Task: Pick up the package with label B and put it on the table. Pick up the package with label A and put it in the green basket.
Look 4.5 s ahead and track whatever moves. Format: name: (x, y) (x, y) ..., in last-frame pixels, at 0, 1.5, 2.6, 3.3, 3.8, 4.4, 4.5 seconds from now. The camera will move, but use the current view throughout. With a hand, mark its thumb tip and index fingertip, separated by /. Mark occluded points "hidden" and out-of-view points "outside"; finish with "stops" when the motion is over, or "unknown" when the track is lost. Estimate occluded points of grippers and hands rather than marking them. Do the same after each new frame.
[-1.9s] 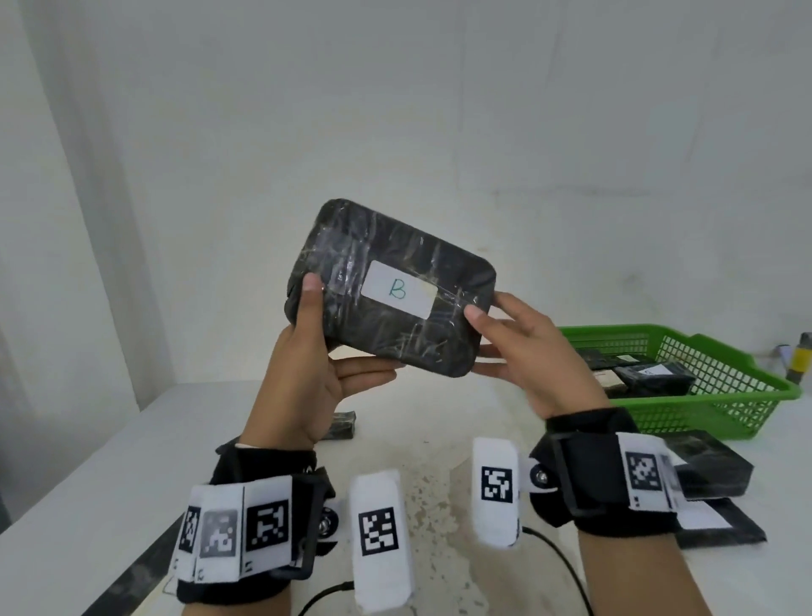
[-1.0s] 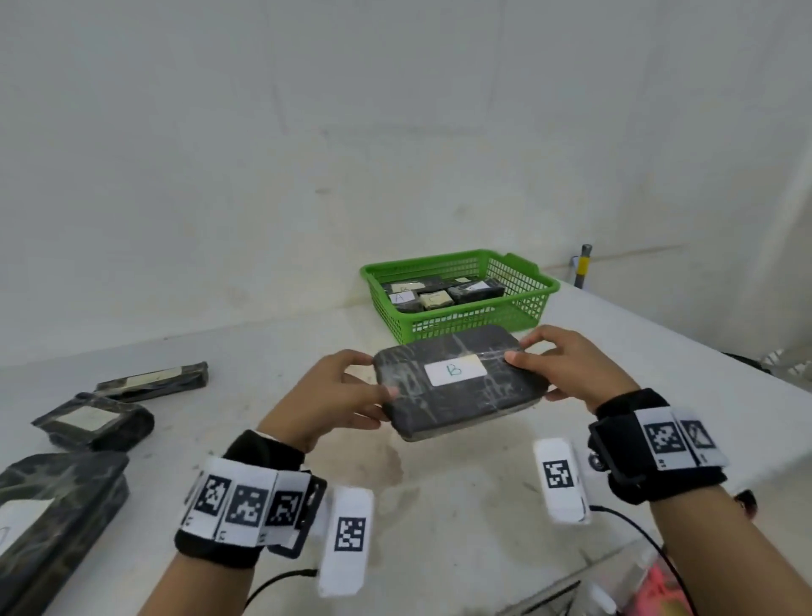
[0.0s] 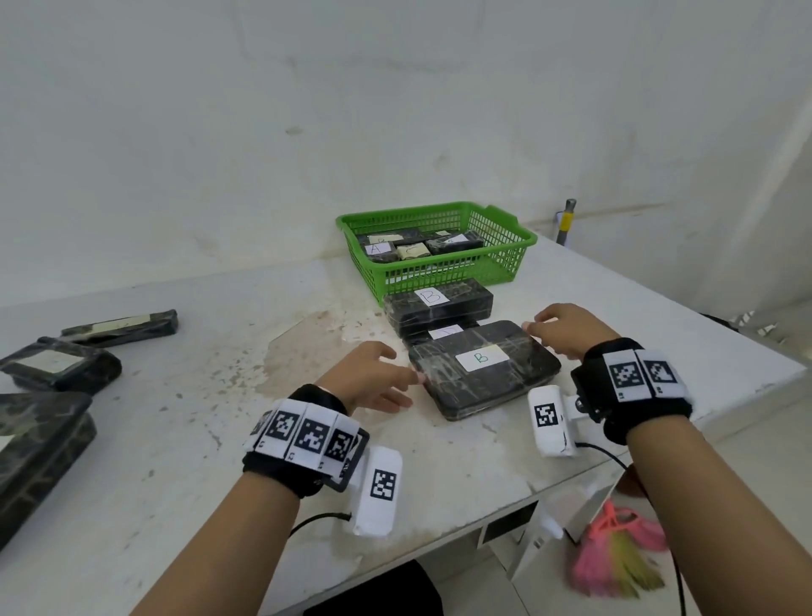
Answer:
slim black wrapped package with yellow A label: (121, 329) (107, 322) (205, 337) (192, 340) (191, 340) (182, 344) (179, 343)
left hand: (421, 381)/(396, 358) (57, 342)/(56, 336) (177, 344)/(198, 334) (131, 326)/(138, 310) (133, 327)/(147, 318) (142, 328)/(144, 338) (135, 328)/(138, 339)
right hand: (522, 322)/(535, 325) (165, 320)/(181, 314) (232, 302)/(232, 299) (250, 307)/(243, 320) (240, 308)/(233, 314) (239, 298)/(221, 321) (241, 298)/(217, 318)

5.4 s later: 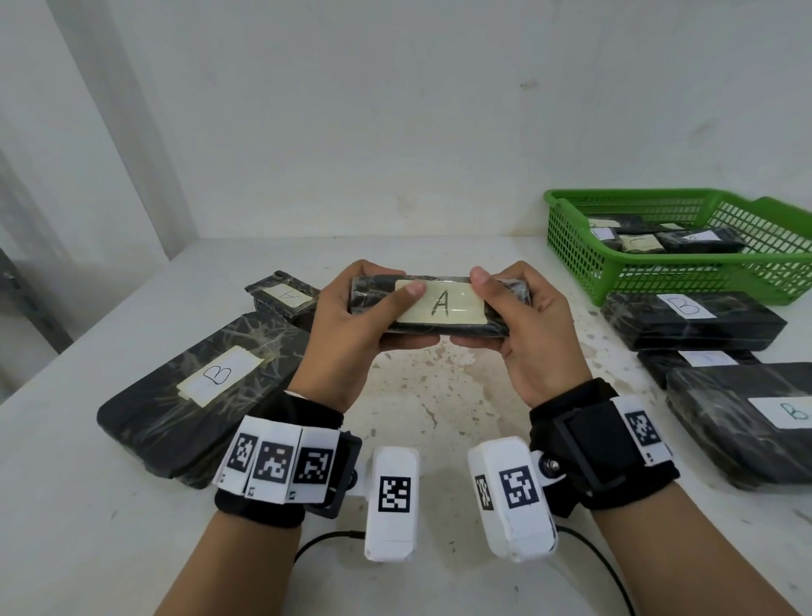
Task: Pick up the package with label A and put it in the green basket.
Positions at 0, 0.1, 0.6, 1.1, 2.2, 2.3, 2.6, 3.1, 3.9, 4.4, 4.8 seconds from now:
slim black wrapped package with yellow A label: (439, 305) (437, 307) (428, 305) (421, 285) (424, 284) (425, 282) (427, 288) (436, 283) (427, 274) stops
left hand: (418, 285)/(402, 292) (418, 285)/(395, 296) (403, 282)/(380, 300) (378, 283)/(374, 253) (404, 296)/(379, 256) (406, 294)/(381, 255) (405, 300)/(383, 258) (388, 287)/(393, 257) (362, 261)/(377, 275) (379, 271)/(376, 271) (394, 275)/(376, 272)
right hand: (475, 273)/(492, 296) (472, 272)/(488, 296) (460, 284)/(473, 299) (476, 290)/(467, 249) (448, 306)/(457, 266) (456, 303)/(461, 263) (445, 306)/(460, 274) (456, 298)/(478, 272) (520, 249)/(473, 259) (509, 251)/(484, 264) (489, 261)/(483, 276)

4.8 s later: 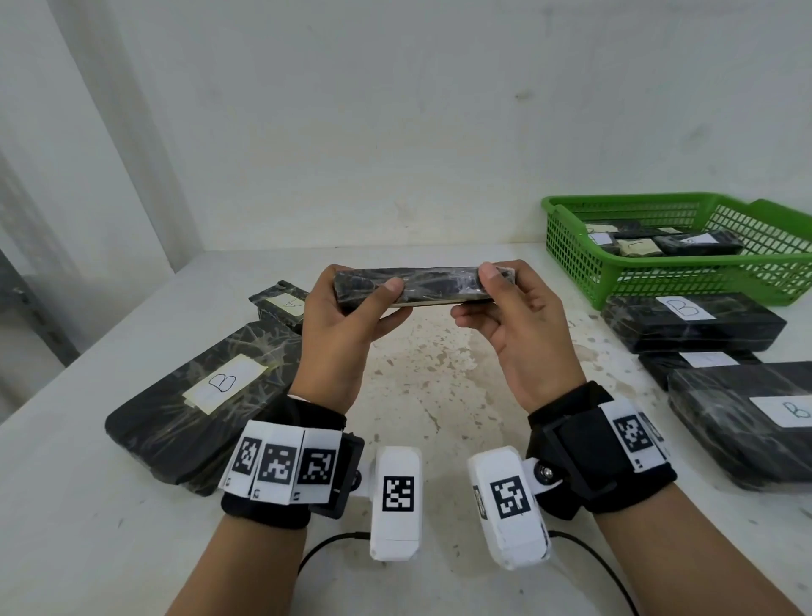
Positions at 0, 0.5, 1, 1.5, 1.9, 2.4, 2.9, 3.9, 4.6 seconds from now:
slim black wrapped package with yellow A label: (424, 286) (429, 286) (434, 291) (439, 290) (447, 287) (446, 288) (427, 284) (418, 293) (437, 305)
left hand: (394, 282)/(376, 279) (402, 286)/(379, 282) (408, 288)/(384, 282) (395, 275)/(389, 282) (394, 274)/(394, 288) (380, 258)/(397, 279) (375, 275)/(366, 281) (364, 266)/(372, 271) (404, 288)/(391, 288)
right hand: (487, 267)/(481, 282) (472, 267)/(483, 287) (450, 284)/(483, 292) (452, 281)/(492, 288) (483, 259)/(503, 284) (511, 256)/(507, 291) (512, 259)/(488, 276) (488, 265)/(469, 275) (479, 275)/(488, 285)

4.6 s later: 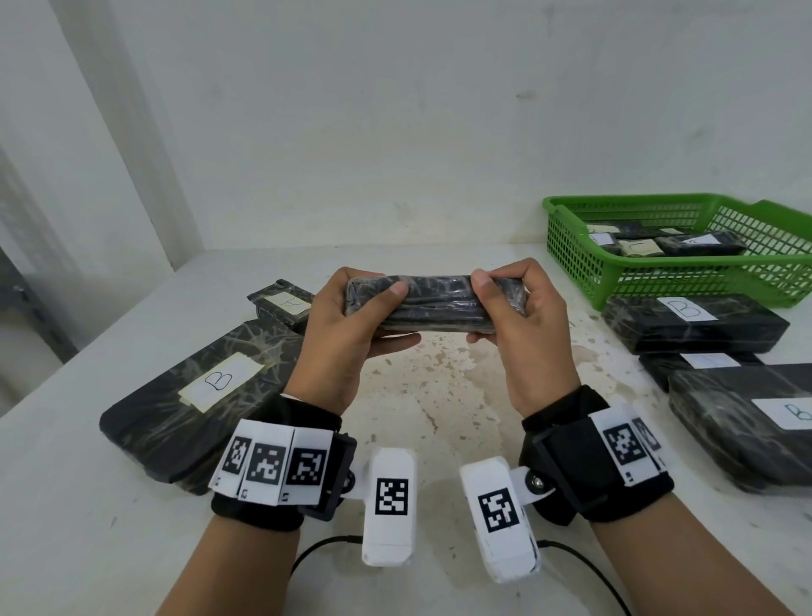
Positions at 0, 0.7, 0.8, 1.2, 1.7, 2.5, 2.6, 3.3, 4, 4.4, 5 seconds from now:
slim black wrapped package with yellow A label: (435, 304) (442, 300) (442, 302) (433, 289) (433, 275) (441, 283) (435, 287) (446, 282) (431, 279) (426, 284) (423, 287)
left hand: (402, 286)/(388, 286) (404, 281)/(396, 276) (402, 286)/(399, 277) (393, 278)/(386, 262) (391, 284)/(381, 256) (404, 288)/(389, 266) (398, 294)/(382, 269) (405, 287)/(399, 267) (391, 269)/(385, 278) (384, 275)/(378, 288) (397, 280)/(370, 294)
right hand: (478, 273)/(487, 283) (457, 279)/(494, 282) (459, 280)/(495, 285) (467, 277)/(498, 260) (502, 264)/(504, 243) (462, 284)/(508, 246) (452, 284)/(501, 249) (483, 268)/(516, 241) (475, 285)/(486, 271) (508, 261)/(490, 283) (492, 260)/(478, 284)

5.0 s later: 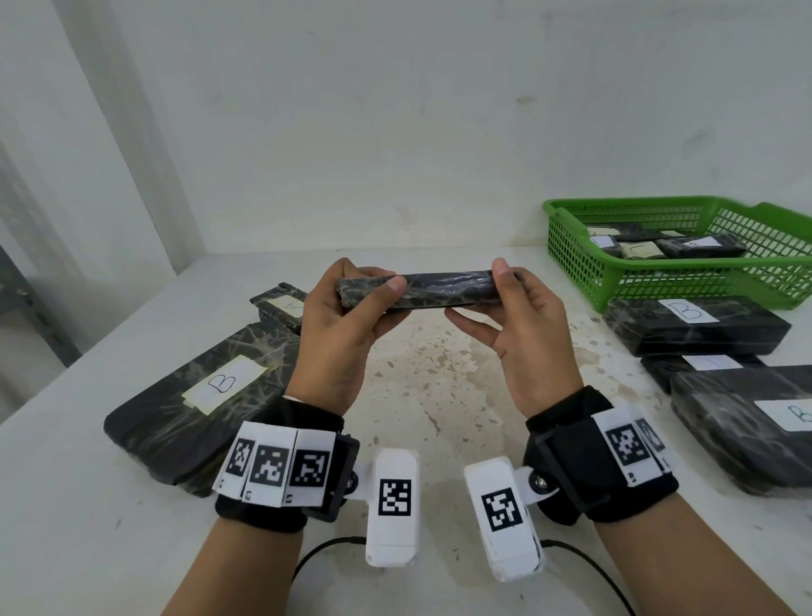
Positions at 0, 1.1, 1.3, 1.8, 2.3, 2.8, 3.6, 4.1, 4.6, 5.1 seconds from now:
slim black wrapped package with yellow A label: (425, 290) (446, 291) (445, 291) (429, 267) (451, 276) (438, 296) (441, 301) (434, 295) (435, 288) (427, 296)
left hand: (399, 283)/(372, 297) (403, 280)/(397, 293) (397, 279)/(395, 290) (359, 264)/(382, 265) (390, 266)/(387, 242) (419, 296)/(426, 287) (438, 300)/(433, 300) (412, 280)/(416, 280) (426, 335)/(407, 265) (384, 252)/(424, 247)
right hand: (493, 263)/(479, 287) (452, 281)/(489, 272) (461, 279)/(489, 274) (523, 248)/(473, 245) (479, 277)/(462, 262) (461, 282)/(447, 284) (445, 290)/(449, 295) (443, 298)/(447, 286) (450, 294)/(473, 252) (443, 320)/(441, 280)

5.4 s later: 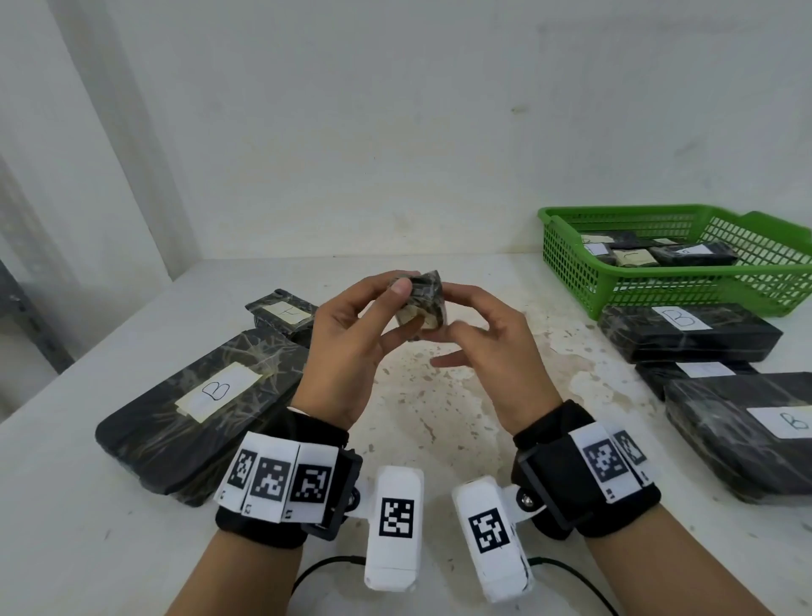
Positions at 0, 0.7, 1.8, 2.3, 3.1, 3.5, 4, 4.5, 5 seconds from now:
slim black wrapped package with yellow A label: (424, 302) (437, 312) (437, 305) (430, 315) (469, 274) (600, 249) (669, 225) (634, 268) (626, 282)
left hand: (401, 286)/(418, 283) (428, 306)/(433, 305) (416, 308)/(430, 303) (401, 285)/(406, 288) (401, 289)/(392, 284) (529, 259)/(516, 257) (591, 238)/(575, 235) (588, 250)/(575, 235) (585, 253)/(574, 240)
right hand: (442, 319)/(428, 289) (448, 285)/(431, 302) (440, 293)/(431, 300) (455, 277)/(445, 276) (533, 263)/(547, 246) (676, 238)/(678, 225) (738, 206)/(735, 202) (690, 258)/(693, 247) (683, 278)/(678, 274)

